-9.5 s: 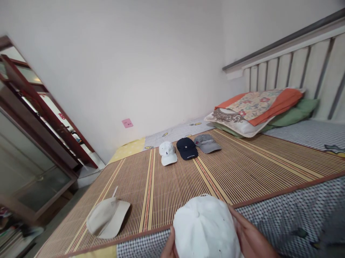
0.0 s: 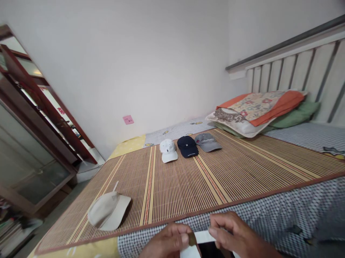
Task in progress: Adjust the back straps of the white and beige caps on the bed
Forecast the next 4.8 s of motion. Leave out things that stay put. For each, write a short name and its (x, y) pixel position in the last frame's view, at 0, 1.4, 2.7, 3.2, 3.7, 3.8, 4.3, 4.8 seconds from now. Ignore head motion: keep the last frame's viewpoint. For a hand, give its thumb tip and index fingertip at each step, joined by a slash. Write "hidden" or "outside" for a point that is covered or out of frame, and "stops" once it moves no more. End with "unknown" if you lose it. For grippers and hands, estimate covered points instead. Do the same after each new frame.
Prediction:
white CK baseball cap: (198, 248) (206, 248) (207, 247) (207, 248) (207, 248) (208, 249) (213, 248) (217, 243)
left hand: (188, 235)/(192, 246) (187, 239)/(194, 244) (196, 257)/(199, 247) unknown
right hand: (207, 225)/(220, 245) (208, 235)/(216, 246) unknown

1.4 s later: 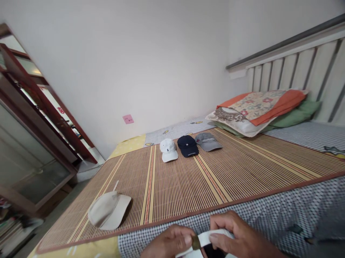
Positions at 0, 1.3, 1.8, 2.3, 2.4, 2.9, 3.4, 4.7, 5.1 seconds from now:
white CK baseball cap: (208, 248) (208, 247) (208, 247) (209, 248) (209, 249) (215, 248) (218, 242) (212, 231) (208, 232)
left hand: (188, 239)/(195, 244) (197, 257)/(200, 247) unknown

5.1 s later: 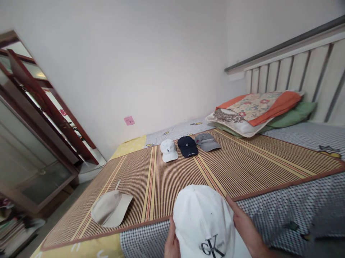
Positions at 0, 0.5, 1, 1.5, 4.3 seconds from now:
white CK baseball cap: (206, 225) (204, 223) (204, 220) (208, 220) (212, 160)
left hand: (179, 228)/(181, 209) (169, 224)/(181, 211) (168, 224)/(180, 214) (171, 215)/(187, 208) unknown
right hand: (218, 195)/(200, 193) (219, 195)/(200, 194) (221, 194)/(200, 194) (224, 190)/(208, 187) (224, 167)/(224, 162)

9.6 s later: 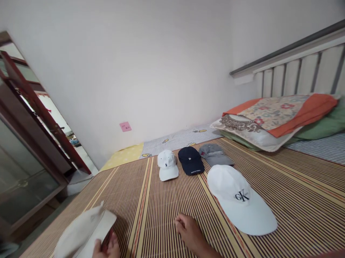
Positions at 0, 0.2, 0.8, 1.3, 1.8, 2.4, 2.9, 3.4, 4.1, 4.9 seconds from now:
beige baseball cap: (85, 234) (102, 196) (158, 177) (174, 178) (184, 203) (170, 205) (184, 210) (187, 209) (186, 208) (184, 207)
left hand: (105, 236)/(100, 226) (117, 209)/(115, 199) (164, 200)/(162, 194) (171, 200)/(170, 188) (162, 203)/(166, 197) (154, 204)/(153, 196) (169, 209)/(173, 214) (185, 216)/(184, 207) (173, 204)/(175, 210) (172, 207)/(173, 212)
right hand: (176, 222)/(177, 229) (176, 222)/(177, 229) (179, 205)/(179, 216) (195, 177)/(183, 181) (199, 178)/(196, 179) (190, 188)/(184, 186) (206, 200)/(199, 204) (195, 204)/(192, 207) (194, 198)/(189, 198) (189, 197)/(185, 189)

